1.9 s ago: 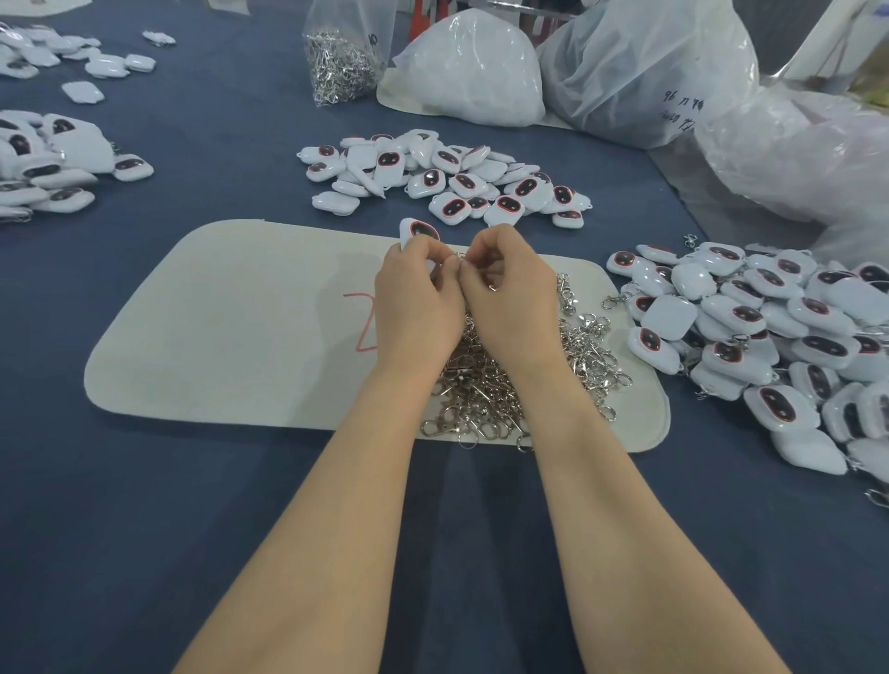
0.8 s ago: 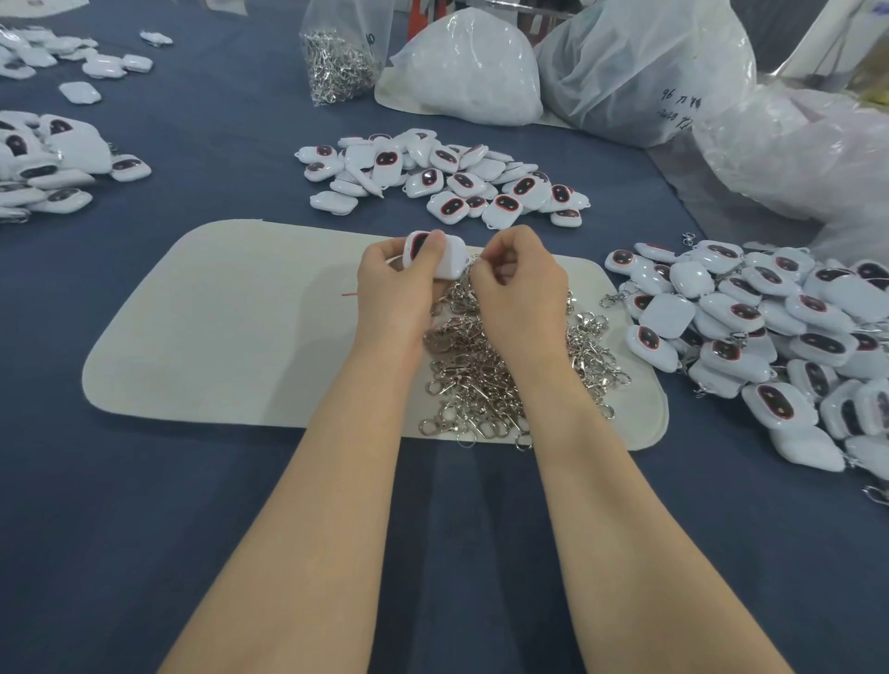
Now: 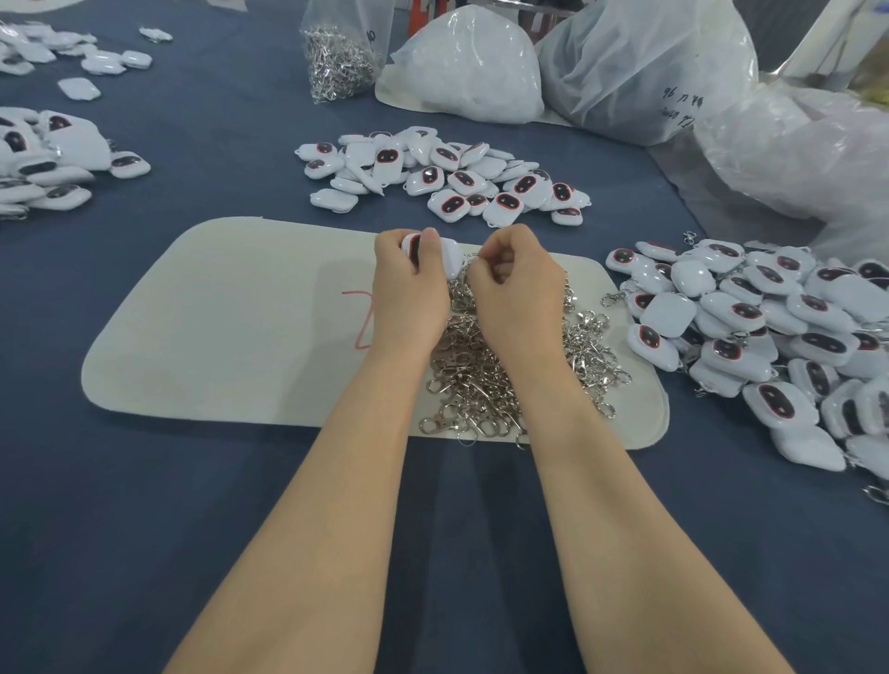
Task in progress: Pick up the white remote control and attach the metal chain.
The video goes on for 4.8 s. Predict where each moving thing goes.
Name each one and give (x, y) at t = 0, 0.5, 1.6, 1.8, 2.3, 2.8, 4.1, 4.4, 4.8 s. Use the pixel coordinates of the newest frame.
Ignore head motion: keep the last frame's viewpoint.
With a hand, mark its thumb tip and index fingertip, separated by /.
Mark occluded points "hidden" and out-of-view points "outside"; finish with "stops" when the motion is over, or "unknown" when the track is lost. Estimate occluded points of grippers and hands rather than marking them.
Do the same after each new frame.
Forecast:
white remote control: (432, 254) (432, 254) (440, 249) (441, 250) (436, 247) (430, 252) (432, 246) (435, 245) (437, 232)
left hand: (427, 222)/(423, 234) (428, 223)/(422, 233) (433, 237)/(450, 246) (436, 235)/(452, 252) (428, 226)/(441, 232) (420, 232)/(429, 235) (419, 221)/(430, 229) (426, 222)/(437, 228) (428, 209)/(438, 211)
right hand: (479, 263)/(479, 254) (479, 262)/(478, 255) (463, 232)/(457, 229) (461, 222)/(463, 233) (466, 226)/(465, 243) (463, 241)/(457, 258) (463, 248)/(456, 253) (462, 241)/(461, 264) (462, 234)/(471, 278)

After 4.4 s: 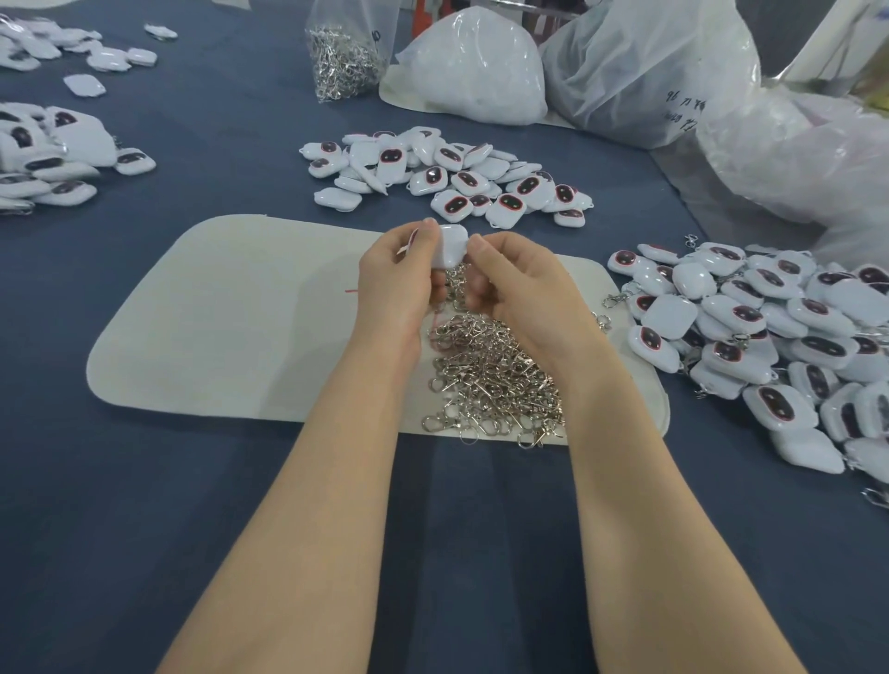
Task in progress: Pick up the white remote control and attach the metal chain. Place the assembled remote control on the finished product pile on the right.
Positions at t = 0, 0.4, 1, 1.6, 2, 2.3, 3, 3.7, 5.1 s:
white remote control: (440, 245) (443, 232) (463, 229) (449, 245) (446, 253) (453, 247) (478, 235) (444, 246) (680, 236)
metal chain with clasp: (464, 260) (468, 250) (500, 259) (479, 264) (477, 271) (485, 269) (496, 263) (468, 263) (621, 201)
left hand: (432, 222)/(443, 228) (434, 209)/(444, 211) (470, 214)/(472, 201) (441, 217)/(445, 216) (441, 226)/(453, 215) (451, 220)/(461, 208) (487, 229)/(500, 213) (432, 214)/(446, 212) (427, 226)/(433, 218)
right hand: (467, 240)/(466, 264) (467, 234)/(476, 278) (494, 259)/(498, 271) (480, 250)/(465, 255) (471, 274)/(467, 276) (477, 273)/(480, 280) (493, 266)/(498, 267) (464, 271)/(462, 274) (621, 217)/(611, 219)

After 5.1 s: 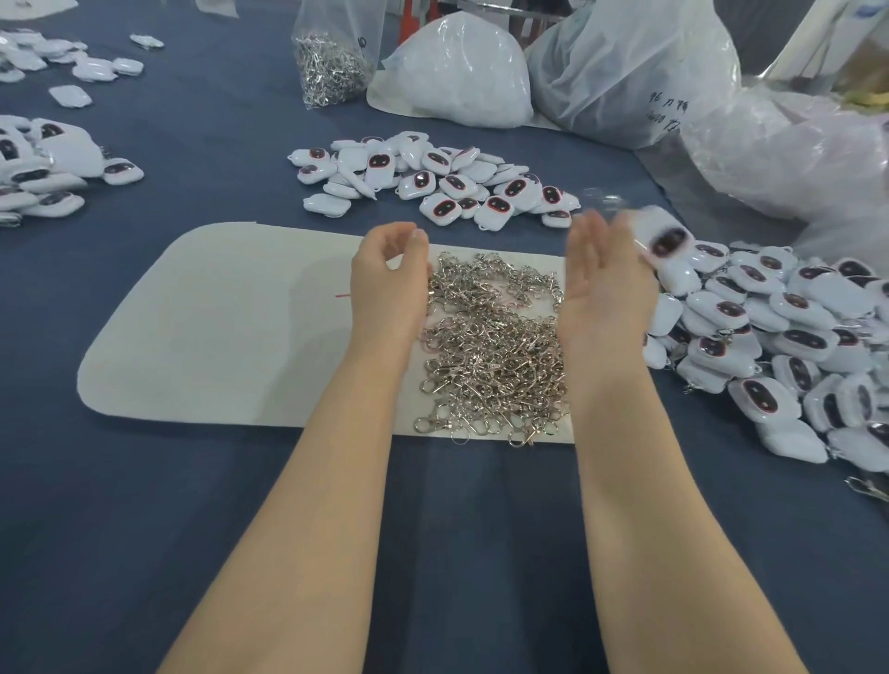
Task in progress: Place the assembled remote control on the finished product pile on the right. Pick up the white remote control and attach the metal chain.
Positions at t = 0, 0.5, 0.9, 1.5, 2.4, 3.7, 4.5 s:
white remote control: (493, 213) (489, 212) (479, 200) (442, 255) (412, 260) (410, 239) (412, 245)
metal chain with clasp: hidden hidden hidden hidden (485, 256) (455, 261) (456, 255)
left hand: (415, 230)/(420, 222) (384, 254)/(392, 240) (382, 255)/(389, 237) (441, 239)/(436, 220) (424, 248)/(445, 235) (441, 258)/(442, 258) (444, 264)/(449, 260)
right hand: (604, 217)/(594, 219) (482, 223)/(492, 203) (479, 197)/(493, 218) (478, 243)/(474, 225) (496, 248)/(495, 227) (459, 265)/(443, 267) (468, 249)/(452, 241)

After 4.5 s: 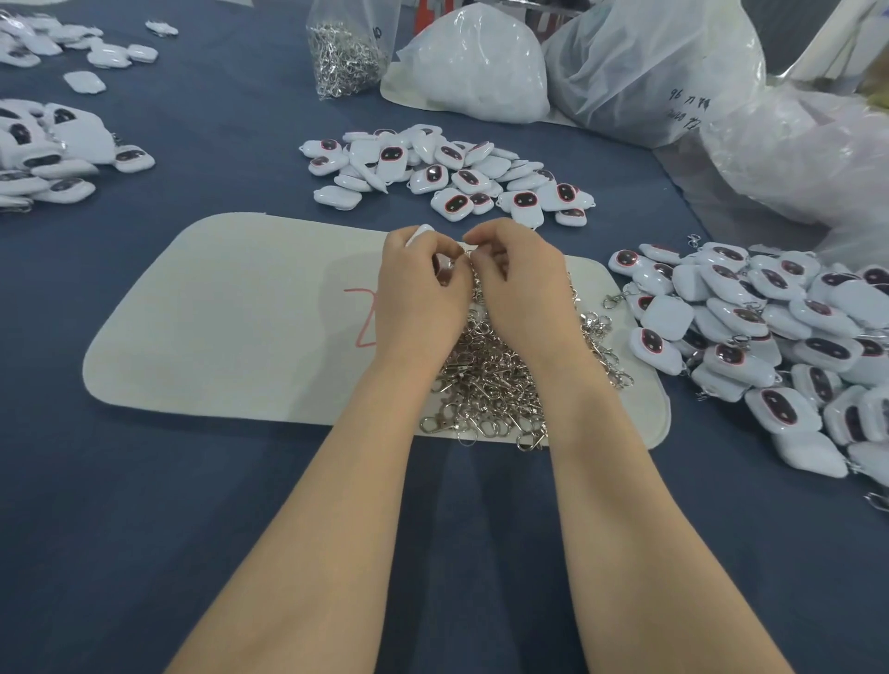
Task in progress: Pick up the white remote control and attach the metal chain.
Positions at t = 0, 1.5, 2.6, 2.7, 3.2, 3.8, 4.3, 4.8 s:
white remote control: (424, 240) (429, 243) (428, 246) (428, 246) (457, 256) (452, 256) (448, 257) (439, 265)
metal chain with clasp: (468, 252) (465, 247) (457, 249) (459, 249) (490, 251) (484, 251) (476, 257) (463, 256)
left hand: (456, 261)/(461, 257) (452, 250)/(459, 254) (440, 249)/(448, 253) (442, 250)/(451, 253) (471, 254)/(454, 231) (465, 253)/(450, 237) (457, 250)/(442, 232) (448, 260)/(435, 243)
right hand: (481, 246)/(464, 238) (476, 247)/(477, 236) (467, 263)/(462, 254) (470, 262)/(465, 253) (500, 256)/(499, 249) (492, 255)/(492, 249) (489, 258)/(481, 255) (477, 275)/(468, 266)

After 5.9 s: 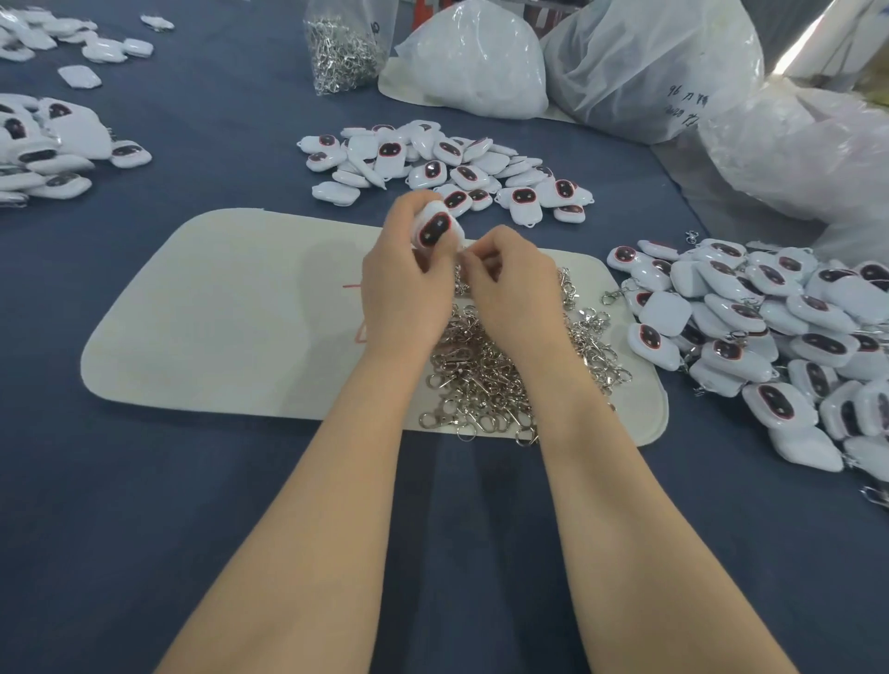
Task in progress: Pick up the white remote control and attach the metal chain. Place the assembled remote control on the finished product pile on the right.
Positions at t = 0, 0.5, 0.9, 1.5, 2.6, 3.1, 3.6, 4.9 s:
white remote control: (436, 228) (429, 238) (425, 244) (442, 221) (447, 222) (416, 241) (634, 199) (779, 297)
metal chain with clasp: (463, 252) (451, 254) (450, 258) (466, 248) (468, 250) (441, 275) (573, 212) hidden
left hand: (446, 227)/(442, 195) (426, 230)/(433, 235) (426, 238)/(429, 237) (449, 221)/(444, 192) (456, 222)/(456, 187) (420, 235)/(427, 242) (437, 229)/(431, 214) (415, 233)/(401, 220)
right hand: (465, 250)/(465, 261) (455, 244)/(456, 233) (456, 242)/(456, 243) (462, 245)/(461, 252) (460, 251)/(455, 258) (447, 253)/(448, 238) (597, 202)/(578, 215) (459, 199)/(429, 190)

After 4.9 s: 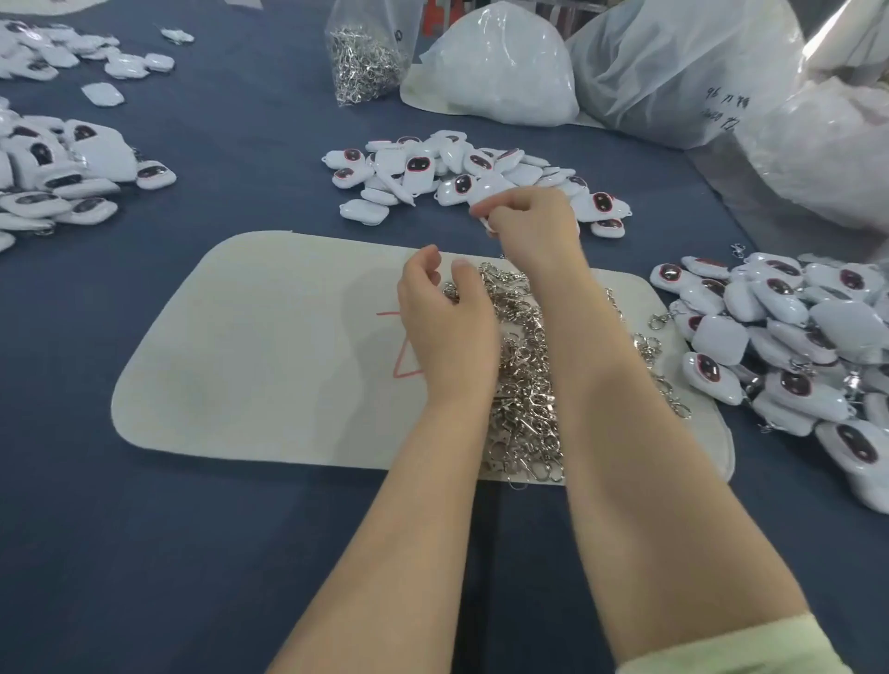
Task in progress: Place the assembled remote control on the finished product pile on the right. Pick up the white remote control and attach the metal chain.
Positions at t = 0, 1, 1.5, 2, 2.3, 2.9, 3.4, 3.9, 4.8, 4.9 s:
white remote control: (492, 220) (474, 272) (457, 270) (460, 270) (462, 270) (467, 271) (456, 275) (477, 276) (462, 271) (463, 271)
metal chain with clasp: hidden hidden (514, 244) (506, 256) (505, 256) (501, 267) (496, 270) (520, 269) (504, 278) (500, 276)
left hand: (455, 260)/(437, 245) (465, 260)/(455, 249) (451, 264)/(476, 229) (494, 260)/(498, 254) (491, 259)/(494, 262) (494, 265)/(498, 269) (477, 262)/(479, 265) (508, 270)/(508, 278) (489, 265)/(495, 268) (486, 264)/(493, 270)
right hand: (498, 220)/(466, 211) (488, 314)/(496, 318) (523, 256)/(525, 254) (520, 249)/(516, 252) (508, 258)/(512, 247) (512, 261)/(508, 259) (497, 277)/(485, 262) (535, 248)/(514, 235) (512, 256)/(503, 254) (508, 256)/(499, 254)

